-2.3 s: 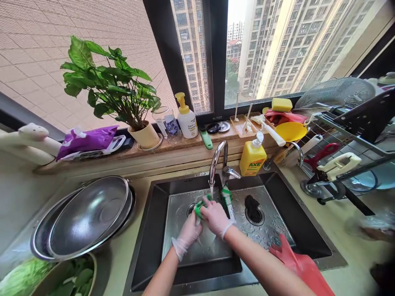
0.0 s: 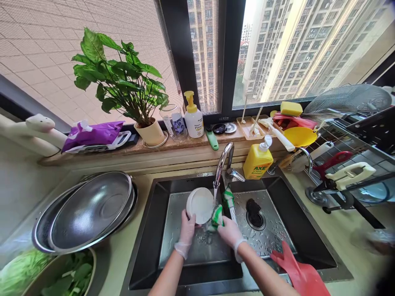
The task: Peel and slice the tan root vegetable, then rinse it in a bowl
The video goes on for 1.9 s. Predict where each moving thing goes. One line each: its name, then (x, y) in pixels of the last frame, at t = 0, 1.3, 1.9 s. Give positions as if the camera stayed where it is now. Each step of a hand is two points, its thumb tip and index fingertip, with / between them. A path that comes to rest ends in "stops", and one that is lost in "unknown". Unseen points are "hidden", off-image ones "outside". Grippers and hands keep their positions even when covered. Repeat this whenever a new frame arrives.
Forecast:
white bowl: (201, 206) (212, 204) (200, 213)
green and white striped cloth: (217, 218) (232, 213) (232, 213)
left hand: (196, 212)/(191, 209) (201, 206)/(203, 205) (192, 226)/(189, 209)
right hand: (223, 227)/(220, 227) (241, 187)/(240, 177) (220, 207)/(216, 195)

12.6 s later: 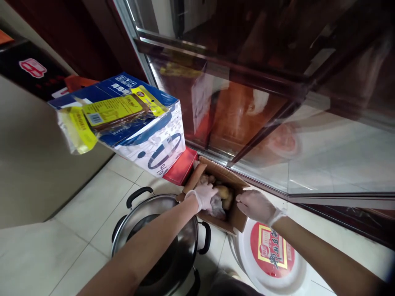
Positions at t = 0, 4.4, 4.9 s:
translucent plastic bag: (215, 205) (203, 177) (203, 177)

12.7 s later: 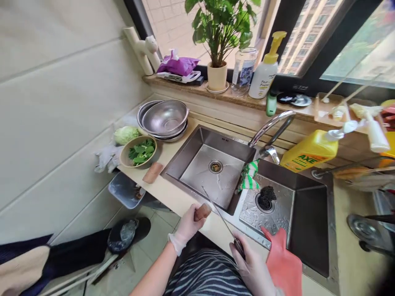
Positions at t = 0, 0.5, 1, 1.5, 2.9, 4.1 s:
tan root vegetable piece: (202, 212) (195, 213) (195, 213) (195, 212) (189, 210) (186, 217)
dark-handled kitchen knife: (225, 223) (208, 220) (209, 222) (204, 212) (212, 212) (196, 220)
left hand: (202, 219)/(200, 210) (195, 219)/(193, 209) (194, 217)/(194, 209) (195, 217)/(194, 208) (193, 215)/(186, 204) (191, 219)/(186, 212)
right hand: (233, 245)/(230, 234) (217, 240)/(215, 234) (215, 236)/(213, 234) (210, 226)/(210, 227) (217, 232)/(217, 230) (207, 239)/(204, 238)

